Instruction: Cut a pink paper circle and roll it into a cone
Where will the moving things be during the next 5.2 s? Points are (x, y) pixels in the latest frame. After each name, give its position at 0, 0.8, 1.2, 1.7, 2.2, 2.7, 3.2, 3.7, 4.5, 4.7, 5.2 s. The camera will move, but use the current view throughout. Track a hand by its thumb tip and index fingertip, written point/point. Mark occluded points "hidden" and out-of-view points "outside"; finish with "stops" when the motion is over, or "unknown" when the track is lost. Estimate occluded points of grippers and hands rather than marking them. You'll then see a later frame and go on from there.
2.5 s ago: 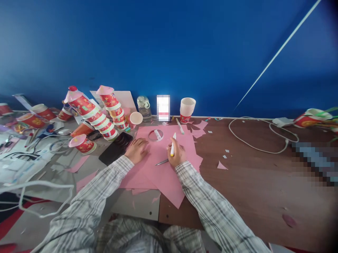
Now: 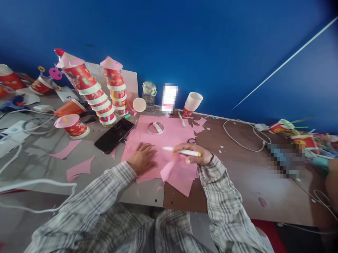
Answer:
white marker with yellow end: hidden (179, 131) (178, 129) (180, 132) (178, 115) (176, 114) (174, 115) stops
white glue stick: (157, 127) (157, 127) (157, 127) (157, 127) (157, 127) (157, 127) (157, 127) (157, 125) (171, 135) (166, 140) (167, 141)
left hand: (158, 164)/(159, 152) (159, 168)/(162, 157) (160, 167)/(162, 156) (160, 165)/(162, 155) (159, 164)/(162, 155) (158, 164)/(162, 154) (158, 164)/(162, 155) (158, 166)/(161, 155) (154, 154)/(155, 147) (153, 156)/(155, 148) (154, 158)/(155, 149)

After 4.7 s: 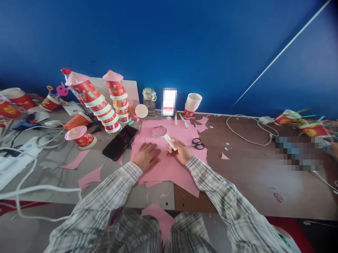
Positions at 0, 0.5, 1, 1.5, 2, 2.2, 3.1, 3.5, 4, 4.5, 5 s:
white glue stick: (170, 142) (171, 143) (170, 141) (175, 131) (174, 120) (173, 120) (164, 119) (162, 118) (156, 116) (161, 117) (165, 118)
right hand: (167, 138)/(169, 142) (171, 144)/(170, 142) (169, 143)/(167, 140) (171, 129)/(173, 130) (170, 120)/(173, 121) (173, 122)/(173, 119) (166, 121)/(162, 119) (163, 120)/(162, 120) (149, 115)/(153, 112) (150, 115)/(154, 112) (164, 121)/(163, 116)

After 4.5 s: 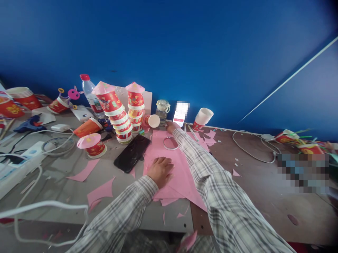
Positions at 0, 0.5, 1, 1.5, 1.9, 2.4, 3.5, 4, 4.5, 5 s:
left hand: (173, 176)/(174, 167) (173, 175)/(174, 168) (173, 175)/(174, 168) (173, 175)/(174, 168) (173, 175)/(175, 167) (173, 175)/(175, 168) (173, 175)/(175, 168) (174, 175)/(175, 166) (171, 161)/(171, 155) (166, 150)/(170, 143)
right hand: (160, 125)/(163, 121) (173, 131)/(171, 126) (171, 133)/(174, 129) unknown

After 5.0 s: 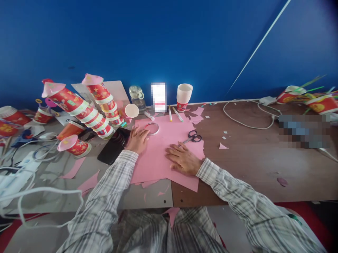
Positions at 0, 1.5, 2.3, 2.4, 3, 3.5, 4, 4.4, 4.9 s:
thin metal ring: (152, 129) (154, 150) (154, 150) (153, 150) (157, 150) (158, 150) (157, 152) stops
left hand: (148, 138)/(150, 130) (158, 159)/(154, 139) (154, 163)/(152, 139) (153, 163)/(150, 139) (142, 148)/(143, 139) (143, 148)/(144, 142) stops
right hand: (167, 166)/(163, 157) (168, 165)/(164, 158) (169, 145)/(166, 140) (166, 150)/(162, 144) (158, 156)/(158, 143) (154, 160)/(154, 144) (155, 161)/(153, 146) (157, 163)/(153, 150) (157, 165)/(154, 152)

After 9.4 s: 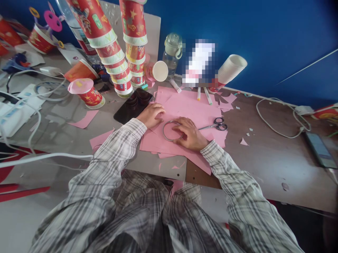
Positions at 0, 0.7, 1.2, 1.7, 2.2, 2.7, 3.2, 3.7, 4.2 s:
white marker with yellow end: (199, 93) (199, 93) (199, 93) (199, 93) (199, 93) (199, 93) (198, 86) (206, 99) (220, 121)
left hand: (164, 121)/(168, 113) (164, 121)/(168, 113) (170, 127)/(175, 116) (169, 140)/(178, 118) (169, 140)/(178, 120) (168, 137)/(181, 123) (173, 130)/(181, 125) (168, 135)/(180, 126) (167, 140)/(180, 125)
right hand: (170, 141)/(169, 131) (170, 141)/(170, 131) (167, 142)/(168, 124) (164, 140)/(165, 120) (184, 116)/(184, 109) (199, 89)/(201, 89) (193, 88)/(198, 86) (197, 93)/(196, 87) (213, 118)/(202, 119)

